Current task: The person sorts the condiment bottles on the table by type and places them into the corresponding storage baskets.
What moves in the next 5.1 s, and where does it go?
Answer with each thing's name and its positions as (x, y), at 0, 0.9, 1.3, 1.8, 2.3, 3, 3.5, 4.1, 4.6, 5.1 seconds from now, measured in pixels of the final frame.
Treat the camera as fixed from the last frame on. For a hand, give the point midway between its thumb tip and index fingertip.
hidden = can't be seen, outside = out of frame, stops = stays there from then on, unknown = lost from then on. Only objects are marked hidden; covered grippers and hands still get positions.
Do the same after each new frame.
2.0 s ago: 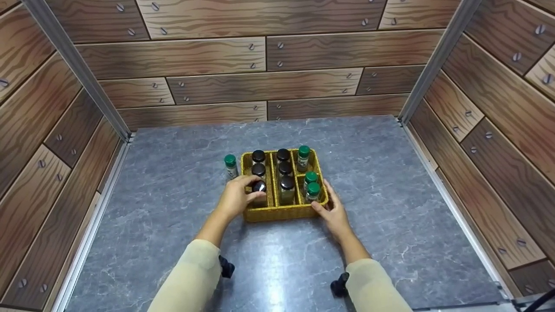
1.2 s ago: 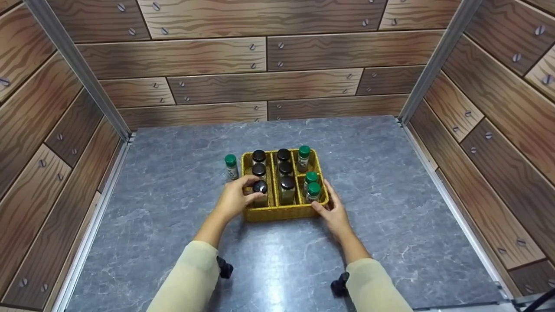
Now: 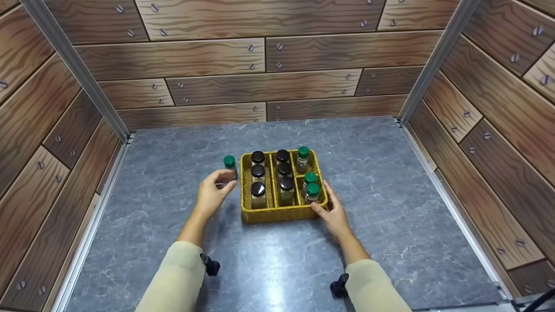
green-capped spice bottle: (231, 166) (231, 166) (231, 167) (230, 167) (231, 169) (231, 170) (231, 173) (232, 172) (233, 172) (244, 164)
left hand: (244, 181) (237, 164) (242, 161) (244, 163) (243, 165) (243, 167) (243, 170) (245, 167) (248, 166) (258, 162)

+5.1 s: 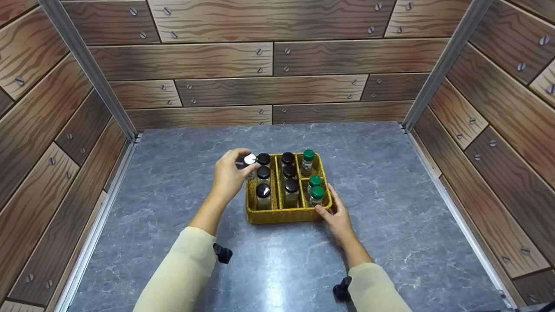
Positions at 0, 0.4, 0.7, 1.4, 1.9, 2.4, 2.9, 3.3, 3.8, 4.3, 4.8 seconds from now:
green-capped spice bottle: (251, 166) (271, 161) (286, 159) (307, 160) (308, 165) (310, 168) stops
left hand: (264, 163) (284, 159) (299, 158) (319, 157) (320, 164) stops

